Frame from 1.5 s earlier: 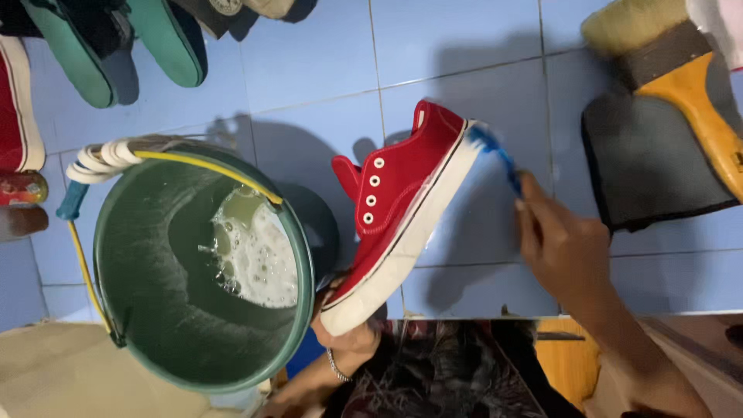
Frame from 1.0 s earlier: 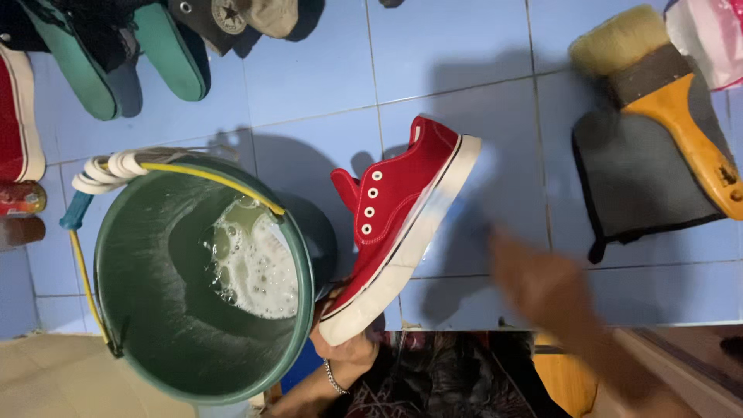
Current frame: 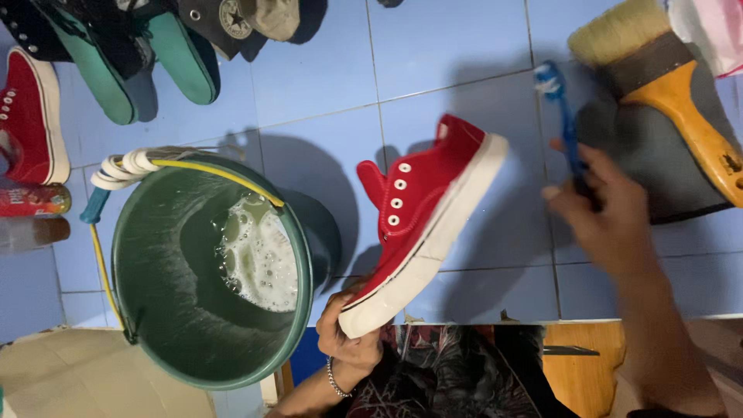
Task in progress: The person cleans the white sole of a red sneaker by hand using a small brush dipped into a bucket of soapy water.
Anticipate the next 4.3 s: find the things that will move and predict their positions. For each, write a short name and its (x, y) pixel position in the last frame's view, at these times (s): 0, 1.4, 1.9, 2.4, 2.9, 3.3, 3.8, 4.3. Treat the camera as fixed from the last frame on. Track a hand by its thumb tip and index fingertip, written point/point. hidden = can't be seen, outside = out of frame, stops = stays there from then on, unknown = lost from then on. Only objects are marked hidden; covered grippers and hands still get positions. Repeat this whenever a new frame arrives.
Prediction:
red sneaker with white sole: (426, 221) (423, 164) (426, 159) (435, 175) (438, 164) (437, 160) (433, 169) (424, 177)
blue toothbrush: (569, 134) (537, 151) (586, 138) (581, 225) (530, 226) (555, 197) (541, 222) (499, 245)
left hand: (375, 326)/(348, 301) (463, 202)/(460, 122) (473, 200)/(461, 139) (502, 245)/(410, 211) (448, 160)/(414, 203) (448, 162)/(412, 205) (437, 179)/(405, 208) (418, 197)/(397, 216)
right hand: (549, 198)/(550, 157) (545, 196)/(531, 167) (602, 184)/(575, 162) (584, 265)/(580, 244) (568, 244)/(558, 230) (571, 234)/(564, 223) (574, 241)/(565, 223) (536, 260)/(526, 246)

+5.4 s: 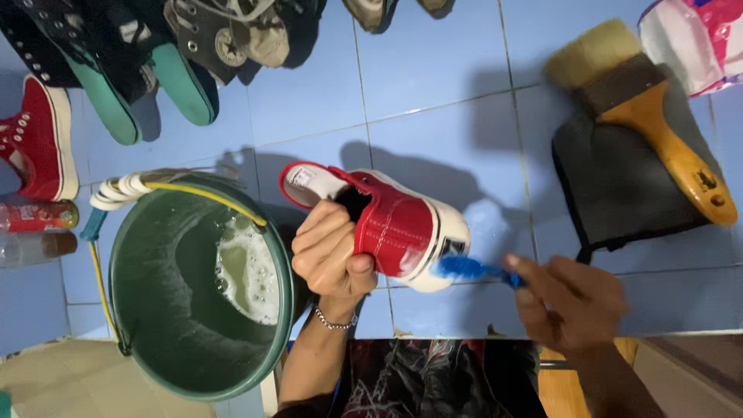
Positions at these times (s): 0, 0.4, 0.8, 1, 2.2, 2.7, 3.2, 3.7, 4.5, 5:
red sneaker with white sole: (385, 225) (395, 213) (399, 210) (403, 209) (420, 216) (381, 279) (378, 295) (382, 296) (375, 290) (383, 285)
blue toothbrush: (493, 273) (495, 275) (516, 245) (532, 237) (561, 216) (486, 222) (458, 211) (448, 193) (440, 192) (431, 227)
left hand: (365, 265)/(358, 269) (382, 239)/(364, 255) (401, 226)/(370, 253) (416, 218)/(376, 253) (445, 199)/(429, 219) (396, 206)/(379, 239) (374, 212)/(386, 224) (378, 206)/(383, 229) (373, 202)/(380, 225) (374, 199)/(392, 202)
right hand: (530, 287)/(516, 258) (551, 272)/(526, 253) (549, 268)/(534, 248) (558, 266)/(546, 246) (591, 239)/(589, 208) (539, 238)/(526, 239) (490, 198)/(481, 187) (477, 141)/(476, 157) (461, 142)/(449, 143) (454, 166)/(451, 170)

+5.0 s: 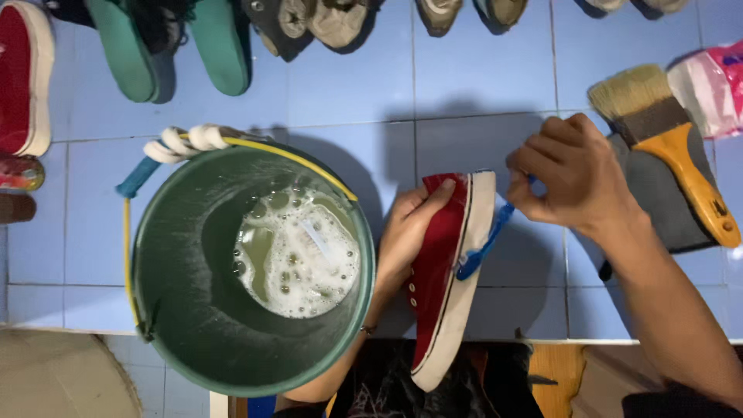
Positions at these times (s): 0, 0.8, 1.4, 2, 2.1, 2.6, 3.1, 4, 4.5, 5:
red sneaker with white sole: (449, 276) (449, 271) (445, 265) (455, 277) (461, 279) (471, 285) (454, 284) (447, 272) (454, 277) (455, 279)
blue toothbrush: (499, 223) (495, 232) (501, 196) (529, 169) (534, 162) (545, 178) (501, 222) (498, 249) (506, 237) (525, 163)
left hand: (450, 189)/(463, 194) (447, 185)/(442, 195) (437, 182)/(438, 187) (446, 200)/(450, 201) (451, 204)/(456, 219) (464, 215)/(466, 237) (447, 206)/(452, 226) (443, 192)/(447, 205) (445, 200)/(450, 216) (445, 207)/(448, 225)
right hand: (534, 165)/(529, 169) (520, 175)/(519, 177) (516, 166)/(524, 174) (572, 126)/(572, 126) (567, 133)/(565, 131) (576, 124)/(571, 115) (520, 165)/(512, 149) (503, 216)/(510, 206) (527, 204)/(524, 208) (570, 133)/(570, 132)

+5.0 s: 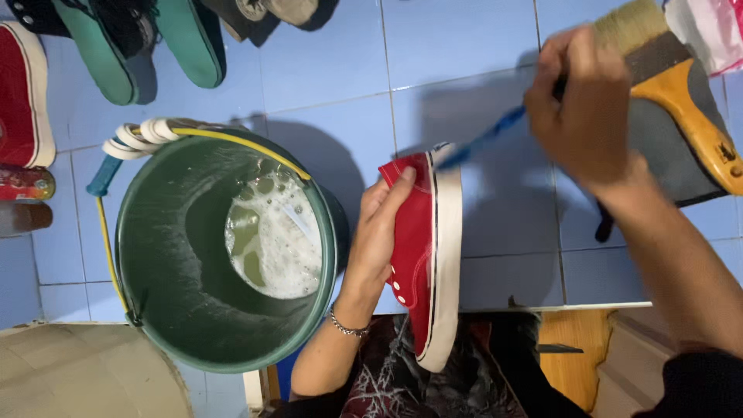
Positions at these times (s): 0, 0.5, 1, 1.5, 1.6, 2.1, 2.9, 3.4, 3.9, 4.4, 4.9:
red sneaker with white sole: (426, 253) (433, 258) (469, 193) (423, 188) (420, 191) (415, 187) (420, 201) (422, 217) (421, 210) (424, 185) (426, 177)
blue toothbrush: (499, 127) (517, 120) (652, 22) (626, 124) (562, 184) (504, 256) (500, 270) (499, 235) (498, 192) (507, 249) (527, 230)
left hand: (412, 181)/(417, 199) (422, 205)/(434, 217) (476, 254)/(473, 247) (399, 237)/(409, 246) (398, 249)/(404, 247) (379, 248)/(398, 258) (355, 282)/(382, 291) (360, 294)/(391, 299) (348, 290)/(393, 289) (333, 253)/(384, 239) (346, 226)/(387, 236)
right hand: (543, 89)/(543, 88) (584, 78)/(591, 63) (659, 60)/(621, 95) (624, 183)/(612, 184) (577, 228)/(575, 222) (530, 271)/(515, 253) (538, 275)/(522, 268) (520, 254)/(511, 245) (511, 219)/(507, 226) (519, 275)/(507, 250) (548, 245)/(520, 232)

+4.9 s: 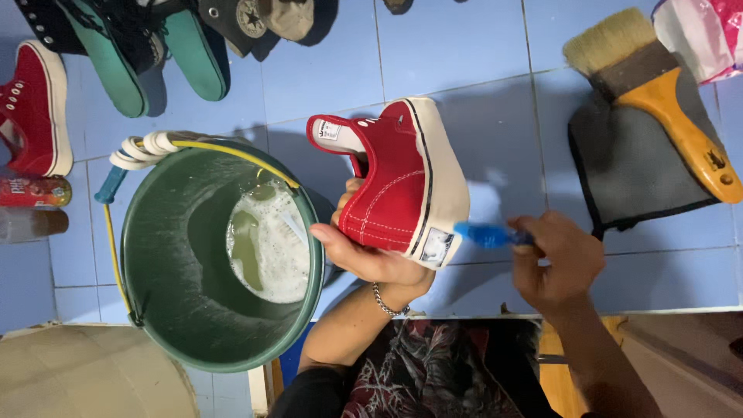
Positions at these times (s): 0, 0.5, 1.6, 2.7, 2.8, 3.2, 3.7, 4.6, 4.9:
red sneaker with white sole: (402, 186) (422, 193) (424, 192) (439, 263) (436, 258) (428, 253) (420, 250) (405, 236) (406, 233)
blue toothbrush: (509, 237) (519, 238) (508, 268) (579, 218) (543, 178) (486, 171) (465, 169) (462, 227) (475, 209)
left hand: (325, 233)/(366, 242) (354, 232)/(389, 255) (409, 225)/(400, 250) (419, 175)/(427, 195) (412, 170)/(421, 187) (397, 165)/(408, 179) (389, 172)/(394, 178) (380, 161)/(376, 170) (379, 162)/(374, 176)
right hand: (527, 252)/(503, 239) (534, 251)/(541, 234) (536, 273)/(544, 233) (626, 199)/(586, 198) (595, 169)/(581, 178) (515, 165)/(526, 169) (485, 156)/(511, 156) (474, 237)/(499, 221) (482, 229)/(493, 217)

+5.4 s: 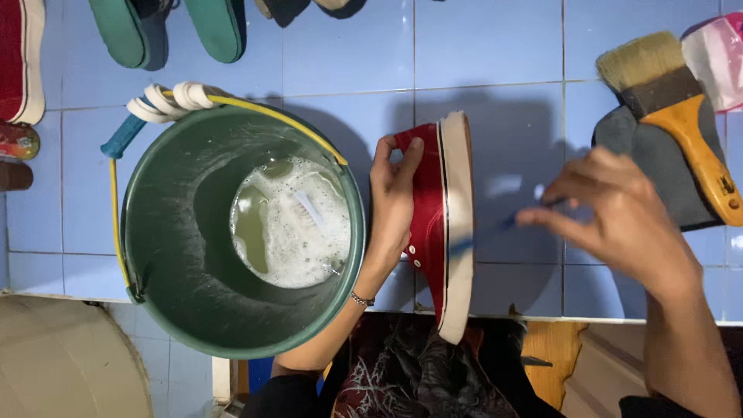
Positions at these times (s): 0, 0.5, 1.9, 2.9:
red sneaker with white sole: (441, 223) (438, 223) (507, 184) (423, 126)
blue toothbrush: (509, 223) (500, 211) (600, 73) (495, 181)
left hand: (416, 148)/(414, 159) (413, 151)/(410, 160) (428, 200)/(414, 133) (431, 139)/(419, 121)
right hand: (522, 237)/(542, 223) (514, 228)/(533, 213) (529, 155)/(529, 105) (529, 159)/(545, 165)

